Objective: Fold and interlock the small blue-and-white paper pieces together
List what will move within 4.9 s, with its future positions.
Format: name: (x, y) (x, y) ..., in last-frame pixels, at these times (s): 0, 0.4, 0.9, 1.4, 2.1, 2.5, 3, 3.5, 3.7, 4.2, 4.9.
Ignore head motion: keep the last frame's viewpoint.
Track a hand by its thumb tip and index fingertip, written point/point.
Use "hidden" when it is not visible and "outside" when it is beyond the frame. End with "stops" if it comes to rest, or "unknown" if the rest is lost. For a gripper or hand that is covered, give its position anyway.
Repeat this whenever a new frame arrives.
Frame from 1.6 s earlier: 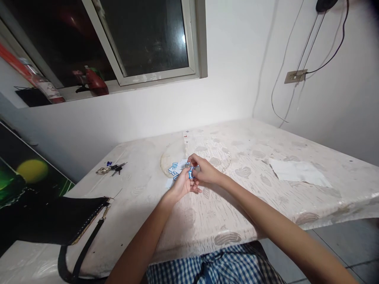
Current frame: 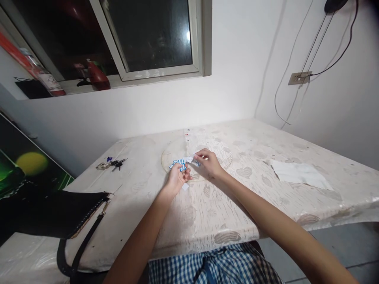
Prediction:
stack of blue-and-white paper pieces: (182, 166) (186, 168) (186, 167) (181, 164) (179, 164) (180, 163) (180, 164) (180, 164) (183, 166) (191, 171) (193, 171)
small blue-and-white paper piece: hidden hidden hidden (198, 161) (199, 164) (201, 167) (201, 168) (197, 169) (196, 168) (193, 162) hidden
left hand: (184, 166)/(186, 166) (183, 162)/(191, 168) (185, 162)/(192, 167) (181, 160)/(187, 162) (179, 160)/(185, 162) (179, 160)/(184, 162) (180, 160)/(185, 162) (180, 159)/(185, 162) (183, 161)/(187, 164) (190, 163)/(195, 171) (192, 162)/(197, 170)
right hand: (195, 157)/(193, 158) (191, 166)/(187, 166) (190, 168)/(189, 171) (198, 164)/(195, 156) (203, 168)/(193, 160) (208, 175)/(196, 166) (202, 171)/(199, 165) (203, 173)/(195, 166) (201, 172)/(191, 168) (194, 163)/(194, 157) (193, 167)/(190, 162)

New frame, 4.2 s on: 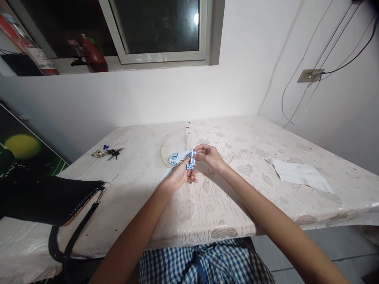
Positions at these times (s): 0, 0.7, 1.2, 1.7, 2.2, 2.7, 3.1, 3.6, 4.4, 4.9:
stack of blue-and-white paper pieces: (190, 165) (193, 165) (168, 154) (170, 155) (173, 155) (186, 162) (184, 161) (180, 159) (188, 164) (192, 165)
left hand: (190, 157)/(195, 165) (193, 155)/(197, 164) (164, 150)/(170, 153) (168, 151)/(173, 154) (171, 151)/(175, 155) (186, 157)/(190, 162) (183, 156)/(187, 160) (180, 154)/(183, 158) (186, 156)/(193, 164) (189, 155)/(199, 165)
right hand: (194, 157)/(195, 151) (193, 160)/(190, 155) (201, 158)/(193, 156) (194, 162)/(188, 158) (202, 154)/(194, 147) (197, 152)/(195, 148) (198, 155)/(192, 153) unknown

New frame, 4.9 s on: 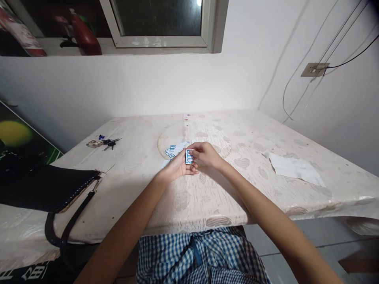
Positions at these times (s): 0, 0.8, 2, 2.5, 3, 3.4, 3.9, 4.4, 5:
stack of blue-and-white paper pieces: (189, 157) (189, 156) (185, 149) (190, 153) (191, 154) (192, 153) (190, 149) (185, 148) (185, 150)
left hand: (186, 147)/(196, 157) (190, 150)/(194, 156) (189, 149)/(192, 152) (190, 147)/(196, 156) (190, 148)/(194, 157) (192, 148)/(194, 157) (191, 147)/(196, 153) (187, 145)/(190, 147) (185, 145)/(189, 146)
right hand: (190, 152)/(186, 152) (190, 152)/(188, 146) (187, 155)/(184, 143) (192, 148)/(189, 145) (194, 153)/(186, 147) (195, 152)/(187, 146) (193, 149)/(185, 141) (189, 150)/(185, 139) (185, 155)/(180, 145)

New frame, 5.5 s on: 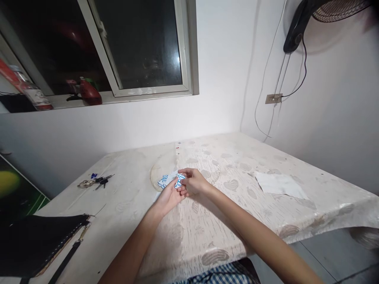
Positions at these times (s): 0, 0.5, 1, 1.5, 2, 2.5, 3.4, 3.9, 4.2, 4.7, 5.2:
left hand: (180, 178)/(183, 181) (177, 176)/(186, 178) (175, 176)/(181, 186) (174, 176)/(185, 182) (173, 177)/(181, 186) (173, 178)/(179, 189) (175, 175)/(182, 187) (178, 180)/(180, 186) unknown
right hand: (181, 181)/(178, 173) (185, 178)/(175, 171) (182, 180)/(175, 173) (180, 182)/(174, 178) (180, 180)/(169, 176) (179, 181)/(170, 175) (179, 177)/(176, 179) (179, 176)/(176, 180) (178, 175)/(176, 179) (182, 174)/(181, 179) (190, 185)/(189, 187)

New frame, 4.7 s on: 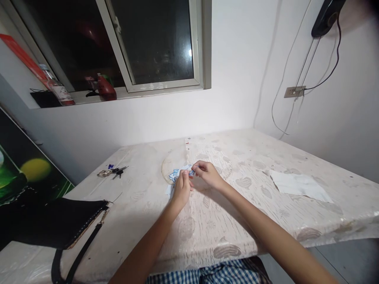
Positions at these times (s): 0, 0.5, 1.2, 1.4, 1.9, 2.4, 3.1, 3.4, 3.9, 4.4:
left hand: (185, 171)/(191, 177) (190, 174)/(192, 176) (191, 174)/(194, 177) (191, 174)/(194, 177) (191, 174)/(194, 176) (191, 173)/(194, 176) (191, 174)/(193, 176) (192, 170)/(197, 180) (191, 170)/(189, 175) (198, 174)/(192, 167)
right hand: (194, 168)/(193, 172) (201, 179)/(200, 181) (199, 180)/(199, 181) (199, 180)/(198, 180) (198, 179)/(197, 178) (197, 177)/(196, 176) (196, 174)/(196, 174) (191, 170)/(193, 170) (193, 165)/(194, 160) (197, 170)/(192, 166)

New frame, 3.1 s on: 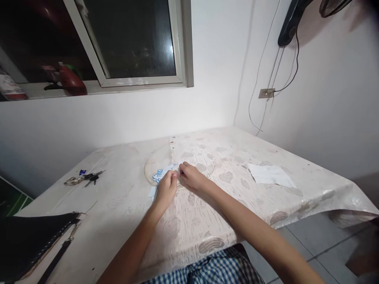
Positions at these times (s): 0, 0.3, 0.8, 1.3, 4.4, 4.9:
stack of blue-and-white paper pieces: (178, 173) (180, 170) (174, 170) (176, 170) (151, 184) (150, 184)
left hand: (175, 175)/(177, 177) (175, 171)/(181, 181) (175, 171)/(173, 177) (181, 175)/(176, 168) (155, 179)/(152, 175) (155, 178)/(152, 175)
right hand: (180, 174)/(180, 174) (174, 171)/(177, 171) (176, 166)/(177, 161) (180, 171)/(175, 167) unknown

